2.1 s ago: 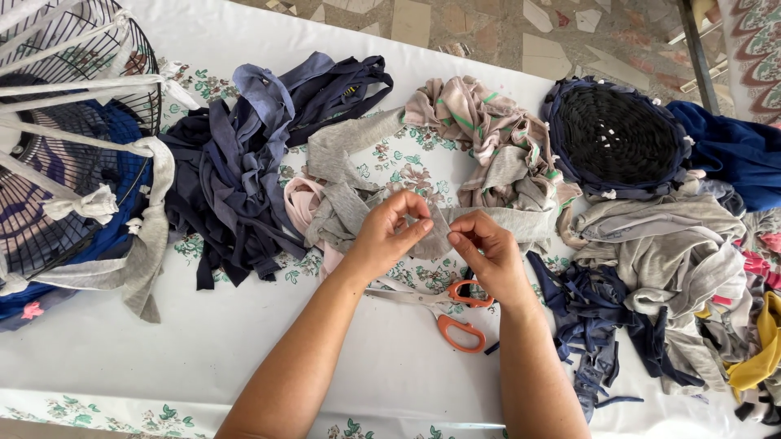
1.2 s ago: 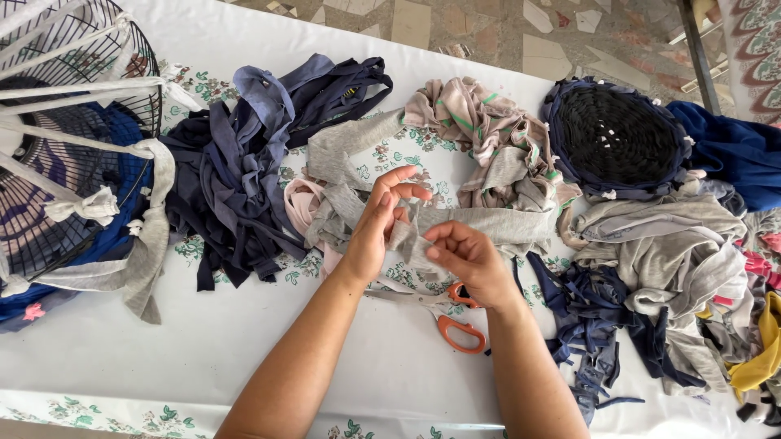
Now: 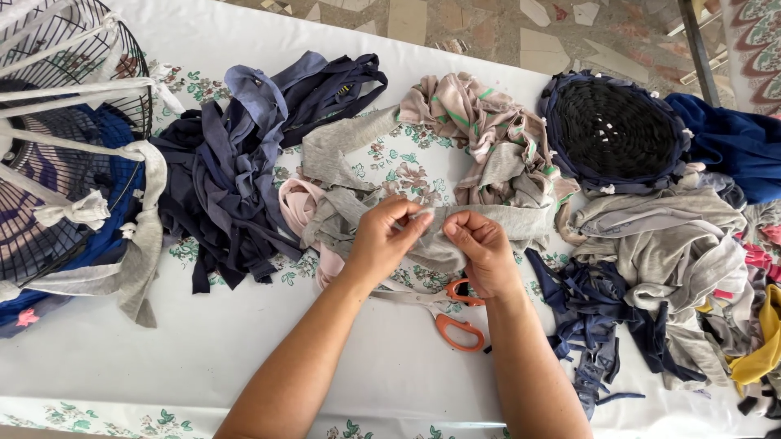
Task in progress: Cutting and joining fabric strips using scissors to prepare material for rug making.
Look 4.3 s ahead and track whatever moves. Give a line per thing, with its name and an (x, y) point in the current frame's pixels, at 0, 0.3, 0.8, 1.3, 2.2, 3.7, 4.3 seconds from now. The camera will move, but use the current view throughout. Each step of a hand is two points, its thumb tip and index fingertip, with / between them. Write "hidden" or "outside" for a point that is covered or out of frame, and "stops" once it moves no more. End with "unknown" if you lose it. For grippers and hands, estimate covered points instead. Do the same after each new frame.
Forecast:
left hand: (429, 219)/(429, 220) (425, 219)/(436, 219) (428, 222)/(430, 227) (423, 218)/(429, 224) (436, 235)/(435, 223) (428, 225)/(423, 223) (411, 210)/(421, 212)
right hand: (451, 227)/(446, 225) (444, 234)/(438, 228) (440, 235)/(438, 228) (438, 235)/(442, 231) (446, 230)/(447, 227) (454, 221)/(457, 227) (464, 215)/(460, 222)

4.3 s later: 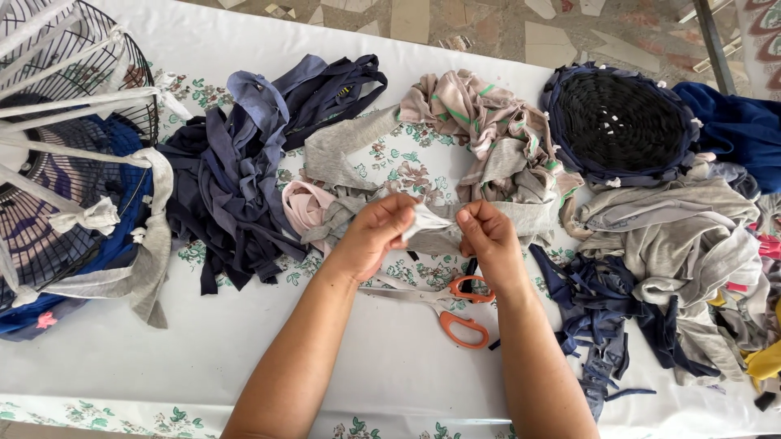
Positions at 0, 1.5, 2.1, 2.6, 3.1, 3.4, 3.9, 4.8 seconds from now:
long joined grey fabric strip: (427, 222) (389, 201) (368, 205) (405, 217) (369, 203) (385, 210) (402, 190) (390, 203)
left hand: (410, 210)/(421, 211) (310, 167)/(317, 170) (258, 166)/(265, 168) (395, 197)/(396, 197) (327, 163)/(330, 166) (372, 178)/(371, 184) (353, 170)/(354, 177) (428, 219)/(431, 220)
right hand: (465, 213)/(461, 221) (463, 234)/(466, 212) (599, 192)/(592, 194) (434, 221)/(433, 211) (475, 224)/(479, 225) (422, 236)/(425, 224) (529, 211)/(524, 225) (441, 228)/(444, 218)

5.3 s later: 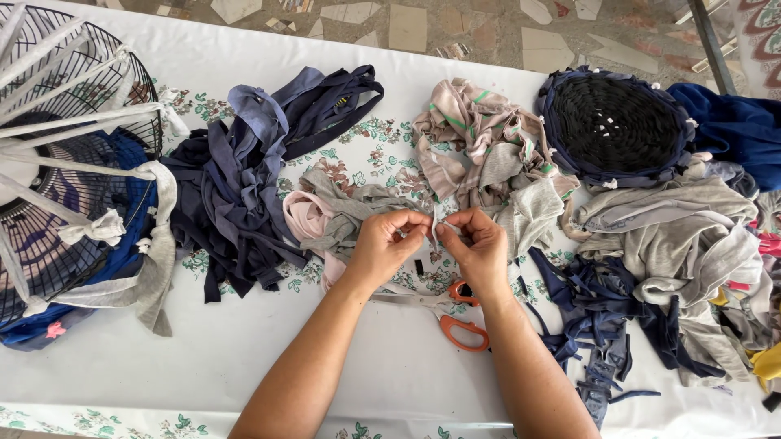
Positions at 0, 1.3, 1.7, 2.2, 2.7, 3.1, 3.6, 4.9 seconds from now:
long joined grey fabric strip: (390, 207) (374, 208) (375, 208) (409, 213) (419, 222) (460, 221) (392, 219) (417, 228)
left hand: (424, 231)/(431, 224) (434, 237)/(426, 224) (431, 233)/(427, 229) (392, 206)/(390, 205) (434, 229)/(424, 209) (408, 218)/(411, 210) (370, 201)/(381, 210) (384, 196)/(395, 196)
right hand: (440, 230)/(446, 226) (445, 224)/(443, 224) (443, 225)/(442, 228) (452, 225)/(457, 224) (474, 228)/(463, 223) (671, 206)/(637, 217) (460, 229)/(494, 185) (476, 225)/(466, 232)

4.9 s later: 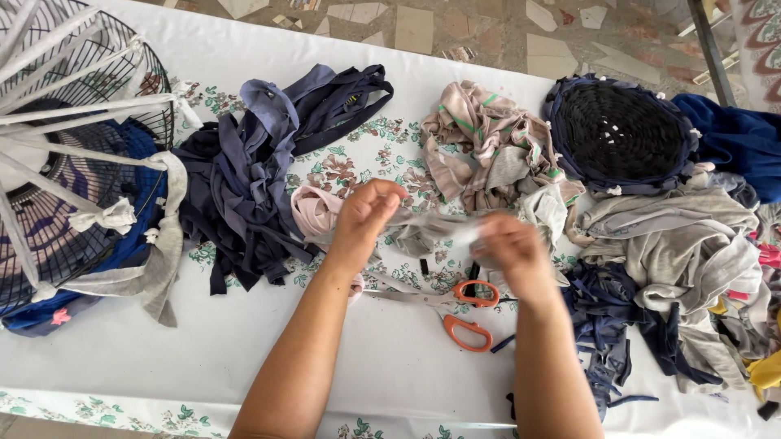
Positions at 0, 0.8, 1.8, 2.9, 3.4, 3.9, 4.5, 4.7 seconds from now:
long joined grey fabric strip: (425, 229) (429, 219) (464, 230) (420, 185) (337, 216) (211, 273) (285, 281) (333, 252)
pale pink fabric strip: (314, 213) (314, 213) (314, 213) (314, 213) (314, 213) (364, 232) (624, 223) (623, 271)
left hand: (394, 197)/(404, 198) (372, 187)/(364, 179) (436, 241)/(423, 244) (234, 251)/(251, 254) (350, 222)/(360, 192) (140, 180)/(159, 170) (380, 275)/(379, 244) (347, 245)/(348, 234)
right hand: (484, 229)/(473, 235) (569, 202)/(548, 214) (627, 215)/(607, 227) (655, 121)/(639, 119) (361, 176)/(344, 180) (382, 206)/(381, 194) (730, 216)/(712, 207) (726, 225)/(721, 223)

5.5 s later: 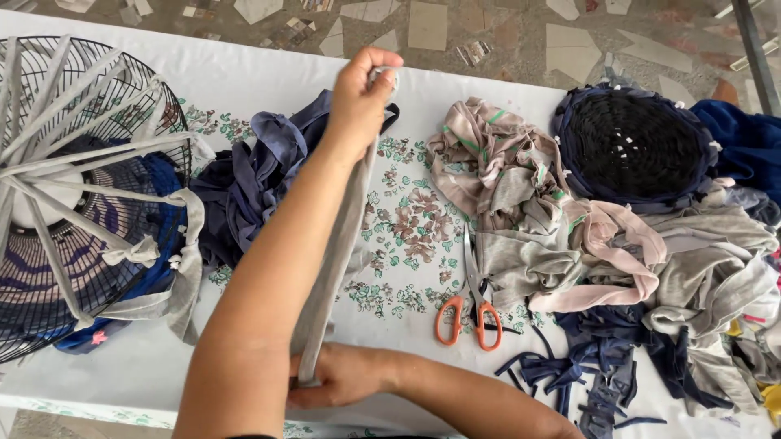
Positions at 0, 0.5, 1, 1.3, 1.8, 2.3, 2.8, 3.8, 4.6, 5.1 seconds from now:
orange-handled scissors: (471, 290) (471, 290) (471, 290) (471, 290) (471, 290) (471, 290) (463, 280) (468, 272) (491, 291) (491, 291)
long joined grey fabric strip: (342, 244) (372, 226) (357, 230) (357, 236) (352, 229) (305, 208) (312, 182) stops
bundle of navy fabric strips: (259, 177) (268, 174) (246, 160) (240, 172) (244, 189) stops
beige striped fabric strip: hidden hidden hidden hidden hidden hidden (452, 177) (380, 214) (427, 287) (566, 283)
short grey fabric strip: (519, 266) (519, 266) (519, 266) (519, 266) (519, 266) (519, 266) (519, 266) (519, 266) (519, 266) (524, 240)
left hand: (395, 71)/(400, 61) (385, 128)/(370, 101) (354, 158)/(354, 124) (288, 242)/(275, 206) (434, 201)/(430, 168) (329, 114)/(321, 85) (452, 197)/(463, 168) (371, 202)/(386, 202) (413, 275)/(406, 266) (491, 230)/(496, 210)
right hand: (290, 407)/(271, 394) (339, 332)/(333, 319) (334, 331)/(331, 323) (335, 333)/(331, 324) (336, 382)/(328, 342) (330, 378)/(313, 326) (449, 290)/(482, 265) (479, 309)/(473, 278) (489, 253)/(515, 221) (608, 277)/(593, 275)

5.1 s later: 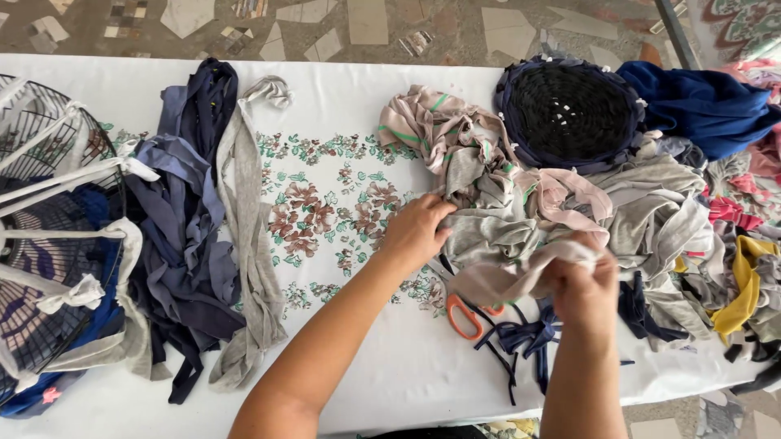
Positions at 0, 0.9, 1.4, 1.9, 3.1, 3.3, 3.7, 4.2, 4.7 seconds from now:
orange-handled scissors: (454, 290) (454, 290) (454, 290) (454, 290) (467, 292) (465, 288) (449, 263) (469, 239) (480, 251)
beige striped fabric strip: (525, 271) (560, 279) stops
short grey fabric strip: (482, 234) (348, 240) (426, 265) (353, 337) (350, 338) (357, 334) (362, 330) (379, 324) (369, 322)
left hand: (449, 230)/(451, 209) (255, 195)/(256, 189) (321, 231)/(318, 226) (388, 257)/(387, 250) (369, 264)/(374, 252) (385, 277)/(386, 251) (395, 270)/(397, 260) (422, 307)/(414, 281) (407, 272)/(399, 271)
right hand: (560, 261)/(547, 261) (449, 261)/(451, 249) (622, 212)/(582, 246) (370, 315)/(379, 264) (479, 322)/(497, 294) (476, 317)/(497, 296) (436, 299)/(438, 276) (434, 275)/(443, 263) (424, 291)/(442, 269)

